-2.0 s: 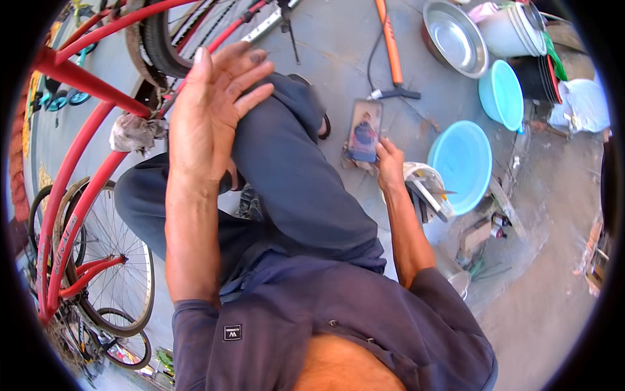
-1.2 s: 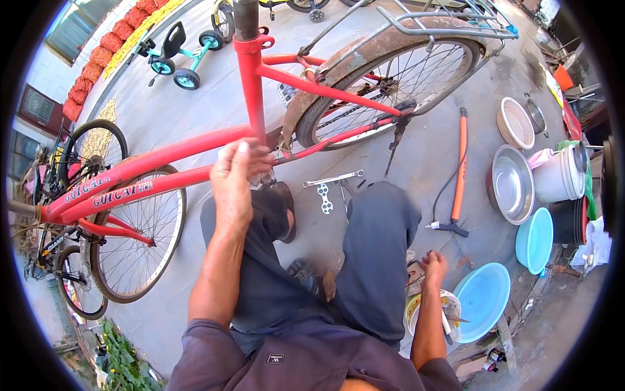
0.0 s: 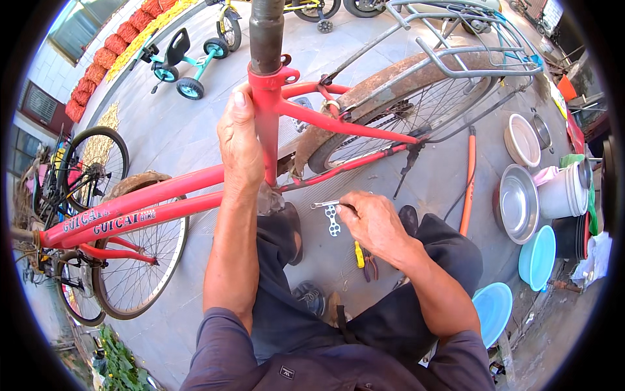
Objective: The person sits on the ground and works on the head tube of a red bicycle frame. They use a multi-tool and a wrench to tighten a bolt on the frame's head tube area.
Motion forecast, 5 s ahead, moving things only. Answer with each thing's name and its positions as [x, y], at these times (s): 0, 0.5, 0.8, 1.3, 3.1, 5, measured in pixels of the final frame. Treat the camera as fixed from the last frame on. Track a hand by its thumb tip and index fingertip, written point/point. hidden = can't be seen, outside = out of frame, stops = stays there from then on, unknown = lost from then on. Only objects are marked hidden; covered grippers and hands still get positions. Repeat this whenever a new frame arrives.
left hand: [238, 94]/[263, 82] [261, 74]/[272, 55] [232, 55]/[278, 52] [243, 61]/[279, 60] [267, 39]/[271, 29] [212, 52]/[272, 46]
right hand: [344, 208]/[346, 204] [359, 213]/[361, 208] [356, 218]/[361, 213] [350, 222]/[354, 215] [397, 199]/[400, 199] [404, 198]/[406, 195]

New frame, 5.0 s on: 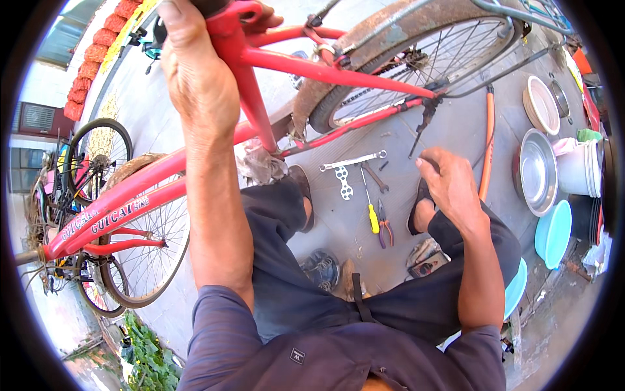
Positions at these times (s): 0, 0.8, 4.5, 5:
right hand: [426, 162]/[428, 159] [418, 168]/[420, 163] [358, 163]/[358, 161] [355, 167]/[355, 165]

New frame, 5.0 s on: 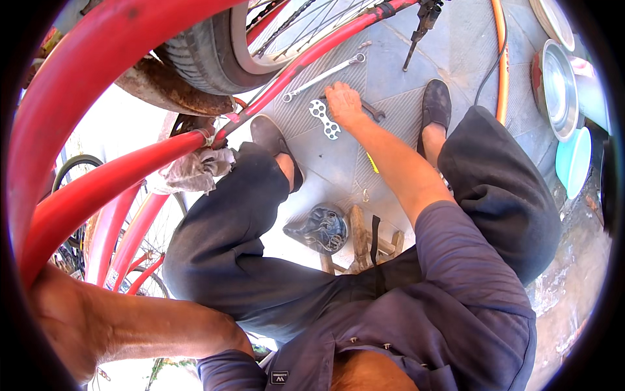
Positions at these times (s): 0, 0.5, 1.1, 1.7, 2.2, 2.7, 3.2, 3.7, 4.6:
dark threaded bolt: [324, 97] [299, 111] hidden hidden hidden hidden hidden hidden hidden
right hand: [332, 97]/[331, 94] [332, 113]/[333, 110] unknown

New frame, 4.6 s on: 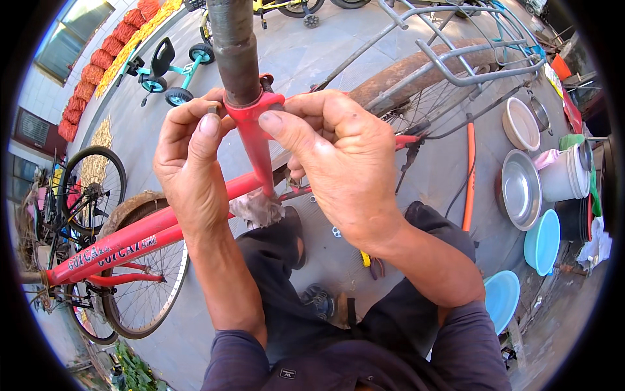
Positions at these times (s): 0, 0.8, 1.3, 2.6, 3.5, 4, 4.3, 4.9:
dark threaded bolt: [278, 108] [278, 113] [278, 112] [265, 121] [272, 120] stops
small hex nut: [213, 109] [211, 105] [216, 98] [246, 81] [253, 83] stops
left hand: [207, 118]/[210, 103] [201, 116]/[209, 97] [203, 109]/[209, 91] [225, 91]/[247, 71] [236, 85]/[256, 74] [239, 89]/[255, 74] [235, 88]/[256, 74] [241, 84]/[255, 80]
right hand: [275, 117]/[282, 114] [323, 80]/[315, 98] [310, 126]/[307, 125] [285, 137]/[297, 114] [273, 136]/[286, 111] [273, 133]/[291, 107] [272, 136]/[288, 108] [268, 137]/[292, 116]

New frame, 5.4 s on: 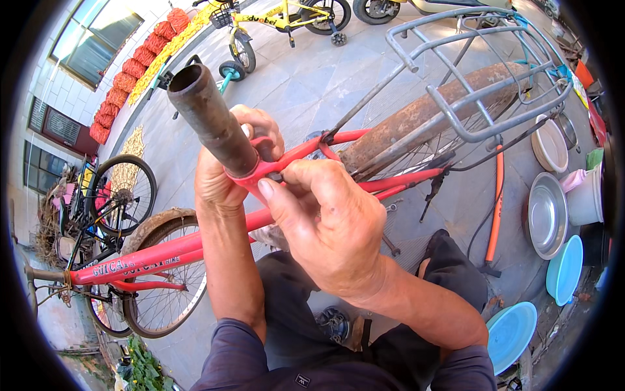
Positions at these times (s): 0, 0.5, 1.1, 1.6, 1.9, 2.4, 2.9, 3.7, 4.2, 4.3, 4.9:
left hand: [242, 131]/[262, 127] [242, 137]/[258, 126] [243, 133]/[257, 126] [244, 135]/[255, 124] [241, 128]/[256, 126] [243, 133]/[261, 126] [241, 137]/[256, 122] [238, 131]/[262, 113] [242, 139]/[259, 119] [243, 134]/[262, 114] [245, 196]/[229, 187]
right hand: [274, 187]/[291, 175] [273, 186]/[288, 179] [272, 186]/[289, 179] [269, 182]/[280, 182] [271, 188]/[285, 183] [269, 185]/[283, 178] [271, 182]/[281, 180] [278, 177]/[275, 186] [284, 173]/[274, 192] [288, 170]/[274, 196] [340, 164]/[332, 188]

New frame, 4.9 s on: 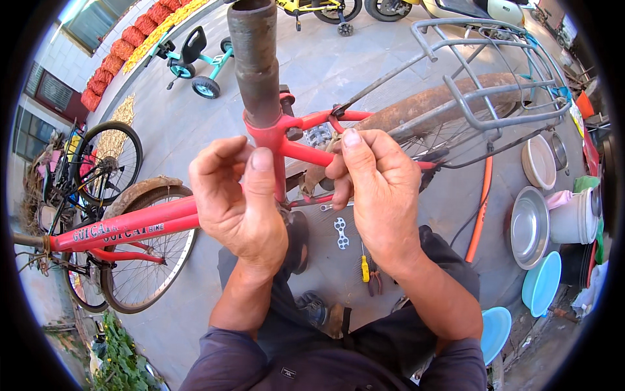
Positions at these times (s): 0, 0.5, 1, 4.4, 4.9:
left hand: [254, 152]/[237, 142] [301, 140]/[265, 104] [295, 129]/[266, 105] [263, 88]/[260, 79] [299, 89]/[281, 80]
right hand: [353, 133]/[341, 156] [375, 135]/[364, 149] [385, 158]/[377, 169] [346, 241]/[349, 237] [344, 245]/[346, 242]

